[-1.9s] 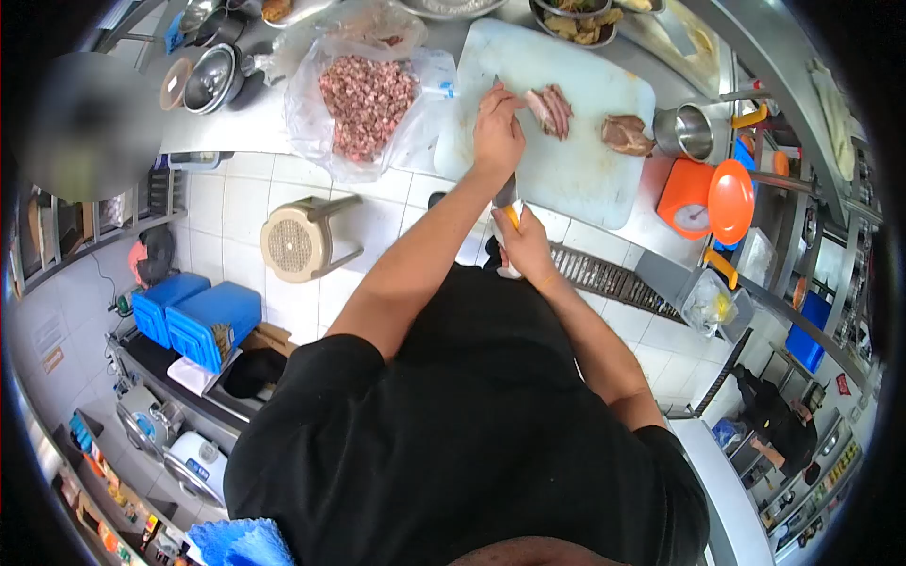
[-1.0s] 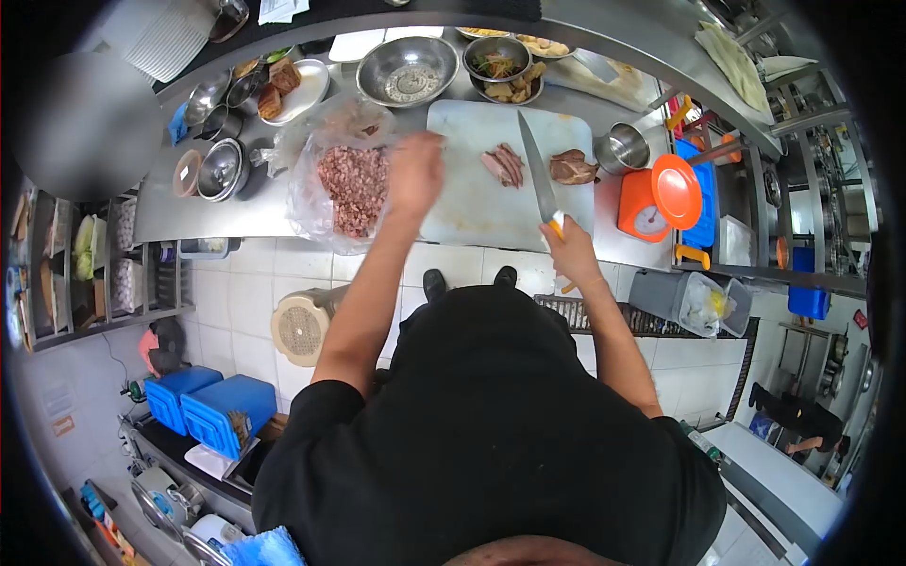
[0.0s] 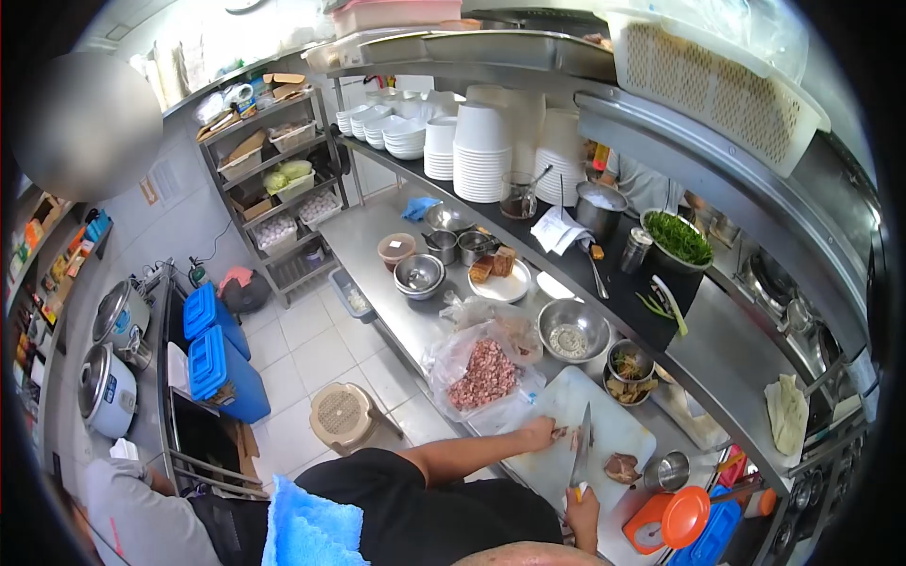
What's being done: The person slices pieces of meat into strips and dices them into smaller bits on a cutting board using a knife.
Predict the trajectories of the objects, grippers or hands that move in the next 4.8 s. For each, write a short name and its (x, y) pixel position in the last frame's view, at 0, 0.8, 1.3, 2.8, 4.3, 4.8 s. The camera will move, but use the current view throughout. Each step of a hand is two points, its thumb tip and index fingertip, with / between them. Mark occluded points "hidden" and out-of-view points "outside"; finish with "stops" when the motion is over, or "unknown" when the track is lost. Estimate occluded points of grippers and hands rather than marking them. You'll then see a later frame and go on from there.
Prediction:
chef's knife with yellow handle: (582, 456) (569, 462) (566, 456) (561, 450) (560, 430) (557, 434)
right hand: (569, 490)/(575, 498) (560, 495)/(570, 499) (556, 492)/(566, 497) (553, 486)/(564, 489) (555, 465)/(567, 467) (548, 470)/(559, 472)

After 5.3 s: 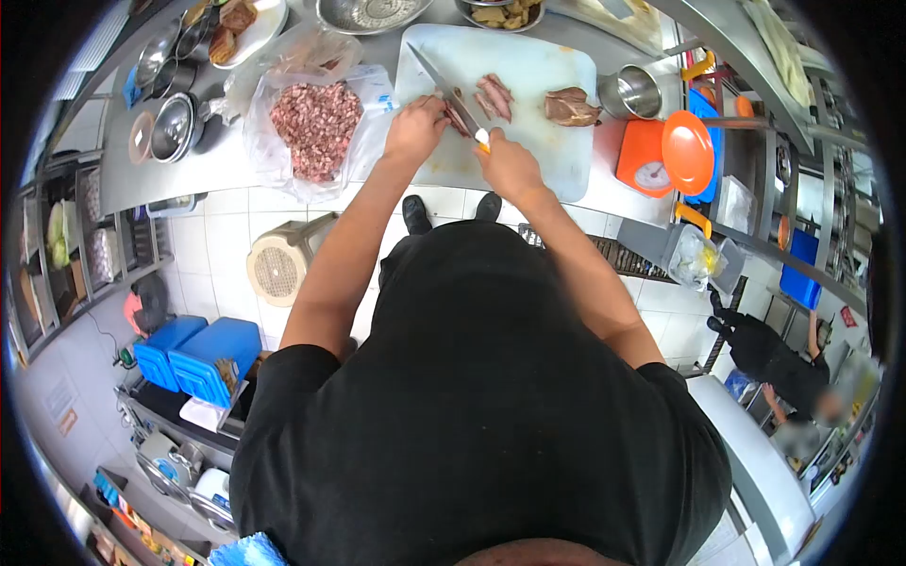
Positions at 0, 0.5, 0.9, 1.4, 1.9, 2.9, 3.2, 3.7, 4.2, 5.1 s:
chef's knife with yellow handle: (454, 103) (537, 139) (520, 155) (509, 153) (488, 130) (455, 104) (464, 116) (460, 119) (457, 120) (441, 110)
left hand: (444, 120)/(443, 107) (447, 123)/(466, 108) (452, 127)/(466, 112) (463, 137)/(453, 119) (467, 133)/(463, 118) (462, 129)/(460, 124) (464, 130)/(461, 125) (455, 134)/(454, 127) (449, 133)/(449, 127) (442, 135)/(442, 131)
right hand: (478, 151)/(495, 144) (547, 189)/(565, 188) (541, 207)/(558, 202) (535, 201)/(551, 196) (516, 178)/(533, 170) (479, 148)/(495, 142) (489, 160)/(504, 153) (485, 168)/(501, 161) (482, 170)/(496, 162) (463, 156)/(480, 149)

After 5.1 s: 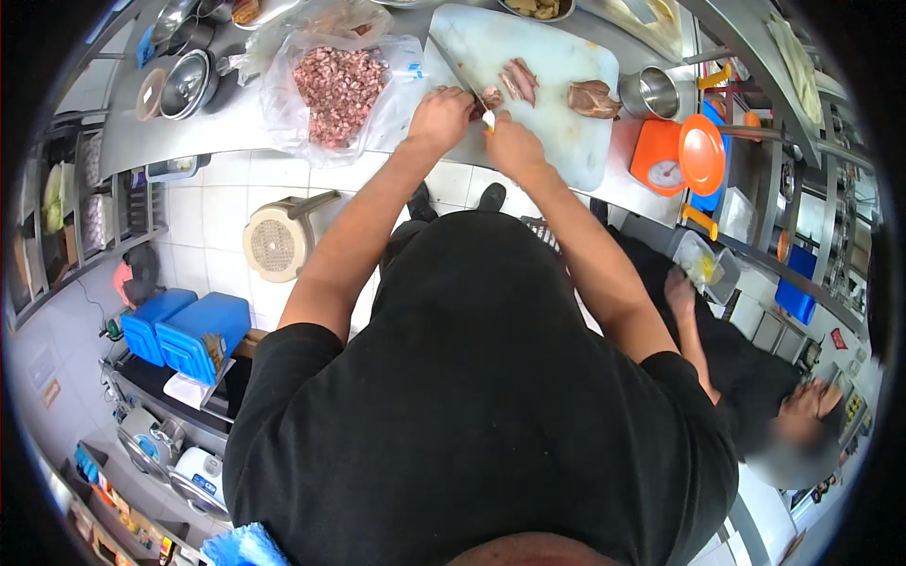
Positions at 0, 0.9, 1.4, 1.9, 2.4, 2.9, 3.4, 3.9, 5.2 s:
chef's knife with yellow handle: (469, 86) (464, 99) (468, 114) (461, 98) (454, 91) (450, 96) (446, 101) (515, 106) (484, 153)
slice of pink meat: (486, 99) (484, 102) (480, 103) (482, 101) (479, 99) (478, 102) (477, 104) (481, 103) (471, 73)
left hand: (467, 111)/(468, 106) (457, 109)/(459, 106) (452, 114)/(454, 108) (443, 113)/(449, 110) (445, 114)/(448, 114) (440, 119)/(447, 114) (439, 124)/(441, 120) (456, 117)/(457, 112) (483, 87)/(490, 78)
right hand: (486, 134)/(502, 129) (481, 152)/(498, 148) (485, 163)/(501, 158) (480, 145)/(497, 137) (470, 133)/(486, 130) (462, 141)/(479, 136) (456, 145)/(476, 141) (522, 155)/(542, 154) (471, 177)/(475, 181)

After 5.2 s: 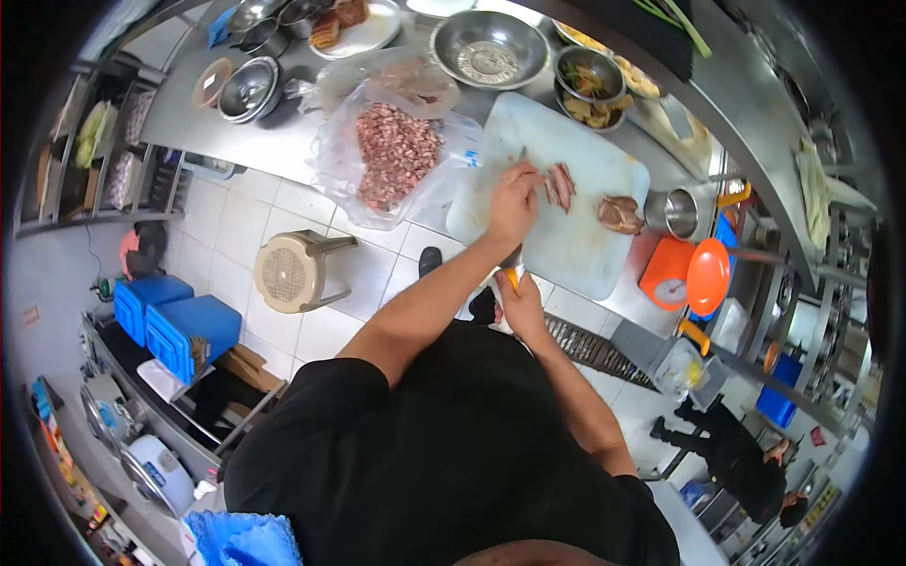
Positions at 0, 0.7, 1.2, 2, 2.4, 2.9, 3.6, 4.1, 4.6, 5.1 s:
chef's knife with yellow handle: (514, 252) (469, 184) (592, 253) (586, 259) (586, 256) (573, 263) (572, 254) (554, 249) (559, 241) (550, 235)
slice of pink meat: (521, 173) (395, 121) hidden hidden hidden hidden hidden hidden hidden hidden
slice of pink meat: (561, 185) (561, 185) (561, 185) (563, 183) (565, 180) (519, 159) (528, 204) stops
left hand: (528, 188)/(537, 182) (413, 133)/(407, 112) (516, 181)/(529, 166) (558, 182)/(569, 170) (565, 194)/(564, 180) (520, 165)/(510, 156) (526, 206)/(537, 186) (524, 204)/(530, 184) (525, 193)/(524, 185) (523, 194)/(522, 184)
right hand: (498, 272)/(500, 276) (477, 237)/(496, 240) (580, 300)/(593, 304) (582, 308)/(593, 309) (581, 304)/(593, 305) (574, 310)/(585, 308) (575, 301)/(587, 301) (560, 301)/(574, 300) (563, 291)/(578, 290) (558, 285)/(572, 283)

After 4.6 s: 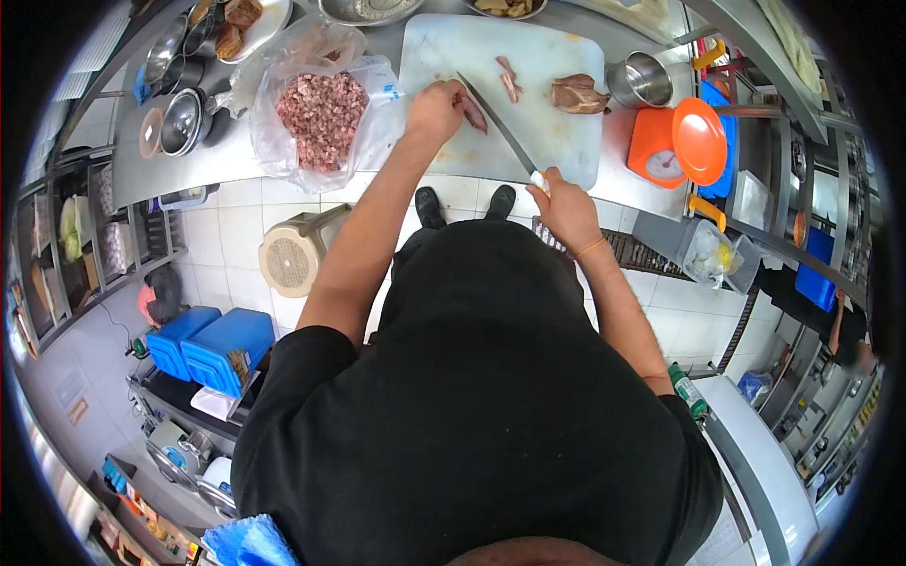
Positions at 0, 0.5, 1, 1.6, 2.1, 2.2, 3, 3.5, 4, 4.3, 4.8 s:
chef's knife with yellow handle: (510, 139) (502, 140) (486, 113) (490, 130) (481, 105) (505, 106) (512, 90) (485, 73) stops
left hand: (462, 103)/(459, 96) (461, 105)/(457, 96) (460, 103)/(457, 96) (452, 101)/(452, 97) (449, 106)/(453, 95) (451, 109)/(461, 89) (408, 154)/(402, 122) (217, 238)/(203, 231) (418, 357)/(413, 364) (414, 345)/(410, 352) (396, 344)/(392, 350)
right hand: (531, 189)/(550, 184) (523, 184)/(541, 178) (509, 160)/(527, 156) (506, 172)/(524, 166) (502, 152)/(523, 148) (521, 156)/(542, 153) (507, 145)/(531, 113) outside outside outside (312, 61)/(313, 57)

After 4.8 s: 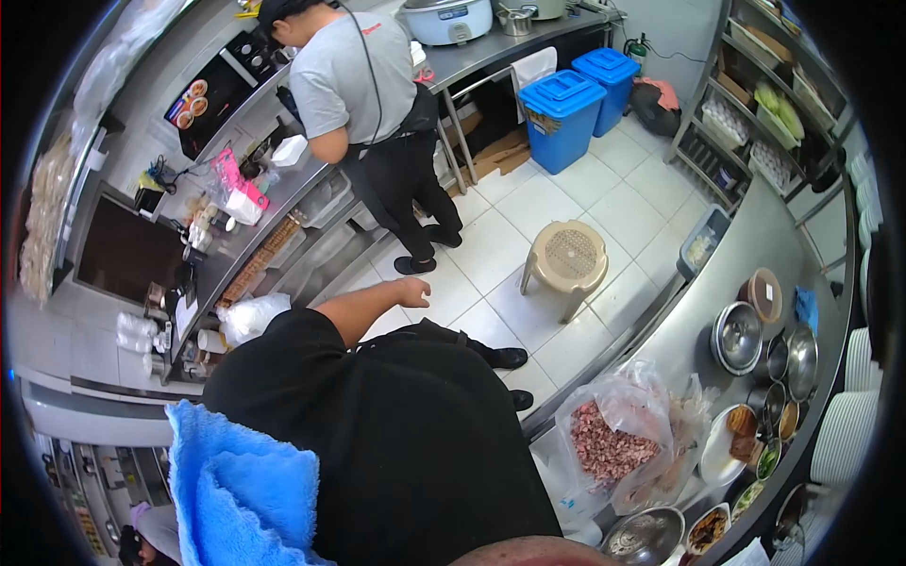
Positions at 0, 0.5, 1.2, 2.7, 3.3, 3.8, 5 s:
chef's knife with yellow handle: (533, 530) (533, 530) (533, 530) (533, 530) (533, 530) (533, 530) (474, 536)
white takeout tray of stir-fried food: hidden hidden (492, 267) (219, 252) (219, 252) hidden hidden
left hand: (426, 308)/(426, 295) (417, 299)/(418, 289) (336, 310)/(332, 313) (328, 384)/(334, 389) (349, 294)/(346, 293) (479, 358)/(489, 354) (509, 532)/(512, 544)
right hand: (658, 458)/(661, 458) (663, 493)/(665, 493) (530, 307)/(530, 305) (270, 272)/(267, 273) (488, 294)/(495, 292) (489, 533)/(495, 533) (434, 532)/(431, 539)

